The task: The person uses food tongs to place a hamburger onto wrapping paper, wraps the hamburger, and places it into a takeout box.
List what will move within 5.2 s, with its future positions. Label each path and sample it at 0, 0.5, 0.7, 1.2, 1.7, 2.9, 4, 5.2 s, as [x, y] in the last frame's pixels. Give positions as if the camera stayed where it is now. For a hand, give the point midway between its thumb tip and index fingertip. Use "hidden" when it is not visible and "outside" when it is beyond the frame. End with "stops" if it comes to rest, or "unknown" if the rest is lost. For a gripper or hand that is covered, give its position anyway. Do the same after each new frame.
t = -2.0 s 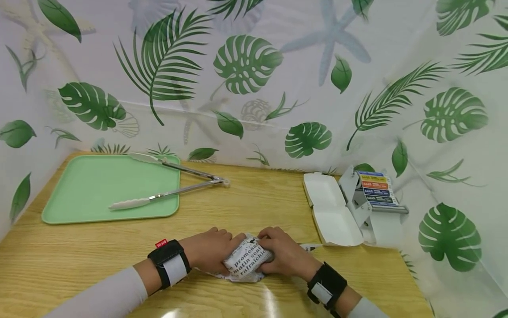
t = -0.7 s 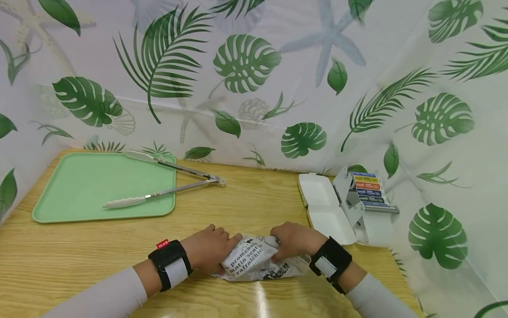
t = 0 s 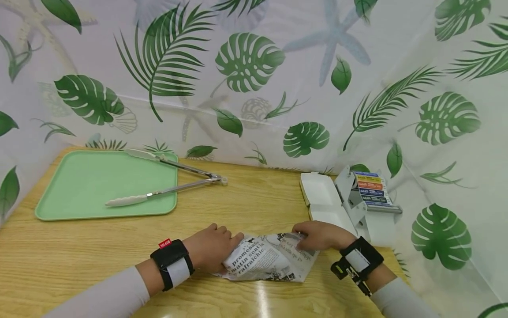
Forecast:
hamburger wrapped in newsprint paper: [258, 258] [253, 259] [251, 259] [246, 258] [247, 258] [251, 259] [246, 257] [237, 259]
left hand: [245, 247] [244, 247] [244, 247] [243, 247] [245, 247] [254, 255] [247, 257] [243, 256]
right hand: [298, 239] [275, 247] [271, 249] [261, 246] [263, 247] [272, 246] [260, 218] [251, 248]

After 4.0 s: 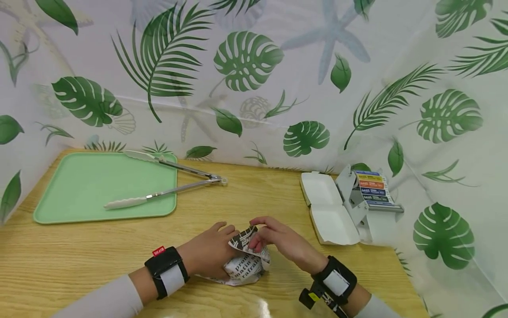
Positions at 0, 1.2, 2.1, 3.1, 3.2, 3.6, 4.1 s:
hamburger wrapped in newsprint paper: [247, 259] [238, 261] [237, 261] [235, 263] [234, 264] [223, 262] [221, 262]
left hand: [248, 259] [244, 258] [231, 265] [240, 252] [236, 251] [204, 258] [188, 246]
right hand: [261, 219] [252, 250] [246, 250] stops

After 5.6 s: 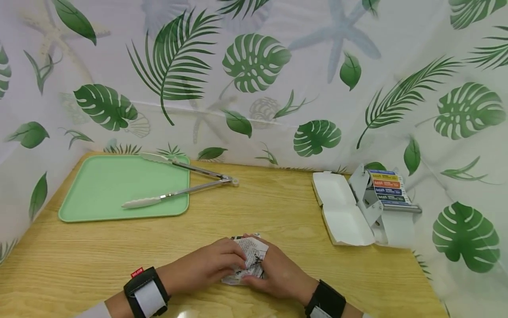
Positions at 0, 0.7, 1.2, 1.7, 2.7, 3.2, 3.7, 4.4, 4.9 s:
right hand: [248, 252] [253, 244] [260, 245] [264, 244] [281, 233] [411, 214] [414, 217] [414, 219] [407, 223]

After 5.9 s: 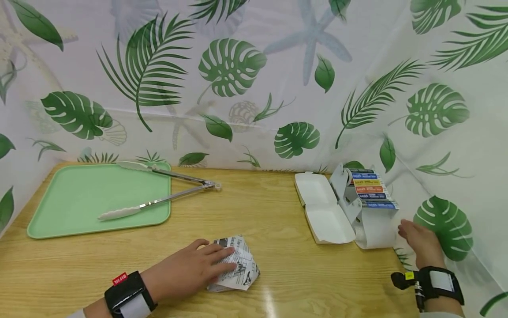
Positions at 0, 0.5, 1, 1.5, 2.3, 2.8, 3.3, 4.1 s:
blue label sticker: [381, 206] [380, 205] [384, 201] [333, 196] [248, 252] [252, 242] [247, 257] [245, 257]
right hand: [398, 213] [396, 205] [399, 191] [346, 190] [265, 232] [265, 226] [258, 229] [252, 230]

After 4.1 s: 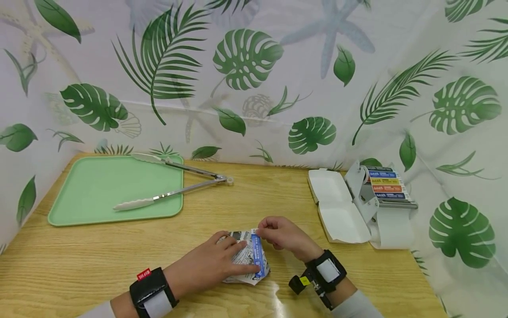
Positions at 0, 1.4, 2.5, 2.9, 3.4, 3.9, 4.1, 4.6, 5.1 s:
right hand: [264, 227] [258, 226] [263, 240] [261, 242] [261, 244] [261, 244] [261, 244] [321, 217] [336, 238]

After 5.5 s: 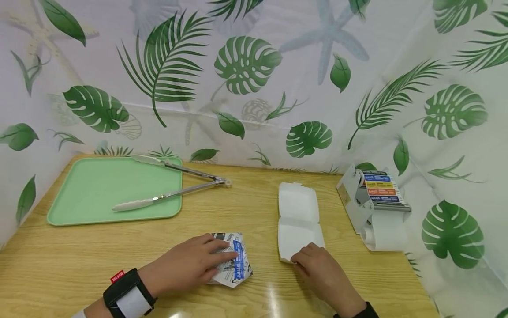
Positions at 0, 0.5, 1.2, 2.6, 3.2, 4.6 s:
hamburger wrapped in newsprint paper: [230, 260] [210, 265] [199, 266] [265, 270] stops
white clamshell takeout box: [300, 223] [265, 243] stops
blue label sticker: [239, 260] [219, 265] [216, 266] [283, 272] [275, 271] [280, 273]
left hand: [239, 254] [222, 258] [196, 241] [256, 246] [252, 247] [255, 259]
right hand: [297, 256] [269, 287] [233, 246] [283, 246] [287, 251] [277, 260]

